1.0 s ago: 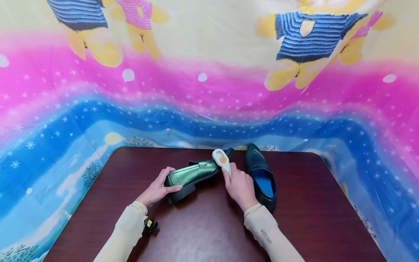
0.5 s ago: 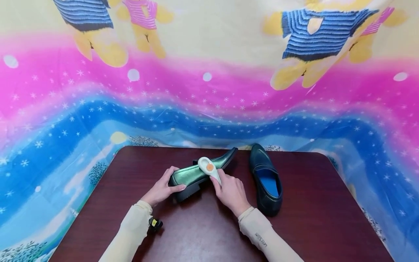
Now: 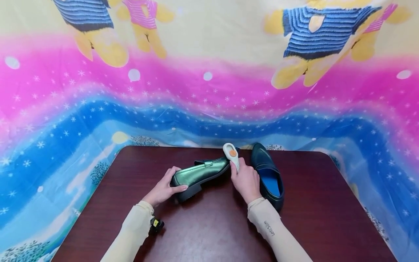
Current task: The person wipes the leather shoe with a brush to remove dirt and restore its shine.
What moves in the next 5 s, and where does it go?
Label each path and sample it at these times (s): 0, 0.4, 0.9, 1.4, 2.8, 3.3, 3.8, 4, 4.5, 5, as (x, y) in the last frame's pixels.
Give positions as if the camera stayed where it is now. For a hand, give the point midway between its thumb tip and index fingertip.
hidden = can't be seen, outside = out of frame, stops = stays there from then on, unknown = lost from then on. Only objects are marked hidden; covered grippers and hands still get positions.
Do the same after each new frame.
dark green leather loafer: (202, 174) (202, 175) (201, 175) (202, 173) (194, 177) (195, 177) stops
white and orange shoe brush: (232, 154) (209, 172) (227, 160) (209, 182) (217, 170) (221, 166) (232, 164) (234, 164) (221, 171) (214, 178)
left hand: (188, 181) (188, 182) (188, 181) (187, 181) (178, 179) (178, 181) stops
right hand: (236, 165) (218, 178) (231, 169) (219, 189) (225, 179) (226, 177) (236, 176) (239, 174) (227, 178) (222, 183)

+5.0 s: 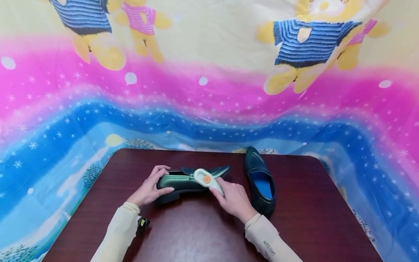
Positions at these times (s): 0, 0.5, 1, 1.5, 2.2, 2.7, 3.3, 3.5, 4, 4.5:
white and orange shoe brush: (208, 180) (226, 165) (220, 172) (205, 183) (216, 173) (233, 163) (224, 167) (236, 162) (210, 174) (233, 161)
right hand: (216, 185) (229, 175) (224, 182) (214, 191) (225, 183) (239, 173) (230, 176) (241, 171) (218, 183) (238, 170)

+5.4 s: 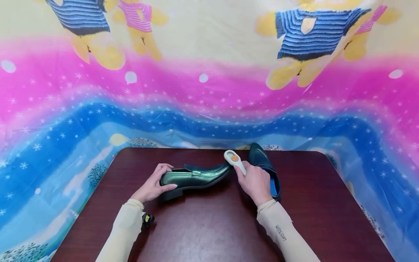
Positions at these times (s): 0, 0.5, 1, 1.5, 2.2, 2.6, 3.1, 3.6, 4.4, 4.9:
white and orange shoe brush: (235, 160) (224, 168) (224, 165) (236, 163) (219, 170) (212, 172) (228, 165) (216, 168) (211, 167) (218, 161)
left hand: (176, 182) (176, 181) (176, 181) (177, 183) (179, 184) (183, 177) stops
right hand: (239, 167) (231, 174) (230, 174) (242, 172) (225, 180) (218, 181) (233, 174) (223, 175) (218, 170) (223, 168)

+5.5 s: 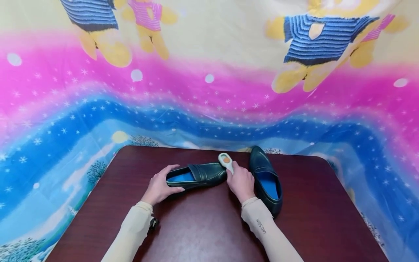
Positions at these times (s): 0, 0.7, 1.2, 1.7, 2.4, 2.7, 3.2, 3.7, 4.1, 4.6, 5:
white and orange shoe brush: (227, 162) (209, 164) (228, 158) (221, 163) (220, 169) (232, 163) (217, 172) (224, 168) (232, 166) (209, 164) (229, 158)
right hand: (231, 167) (214, 167) (231, 164) (227, 169) (225, 176) (235, 171) (223, 180) (229, 177) (236, 175) (215, 169) (232, 165)

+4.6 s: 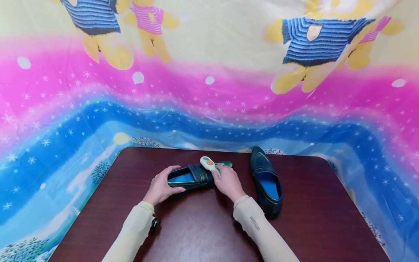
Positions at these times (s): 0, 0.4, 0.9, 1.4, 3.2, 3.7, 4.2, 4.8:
dark green leather loafer: (198, 176) (198, 176) (198, 176) (198, 176) (204, 173) (205, 172) (207, 170) (209, 171)
white and orange shoe brush: (209, 164) (229, 159) (205, 160) (229, 157) (218, 156) (215, 158) (203, 165) (201, 168)
left hand: (184, 178) (184, 178) (184, 178) (184, 178) (181, 180) (182, 173) (187, 168) (186, 169)
right hand: (215, 169) (232, 165) (211, 163) (233, 162) (223, 161) (221, 163) (209, 171) (210, 174)

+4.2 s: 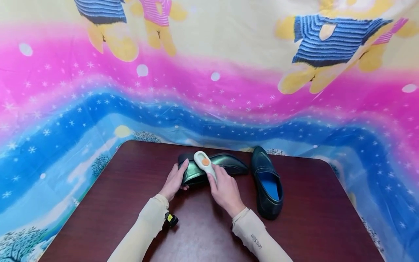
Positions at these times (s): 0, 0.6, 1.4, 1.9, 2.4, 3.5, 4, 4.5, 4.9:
white and orange shoe brush: (205, 163) (203, 166) (199, 172) (213, 165) (213, 171) (235, 158) (211, 164) (242, 160) (213, 166)
right hand: (211, 169) (212, 172) (207, 177) (218, 172) (219, 178) (239, 166) (221, 169) (245, 166) (221, 172)

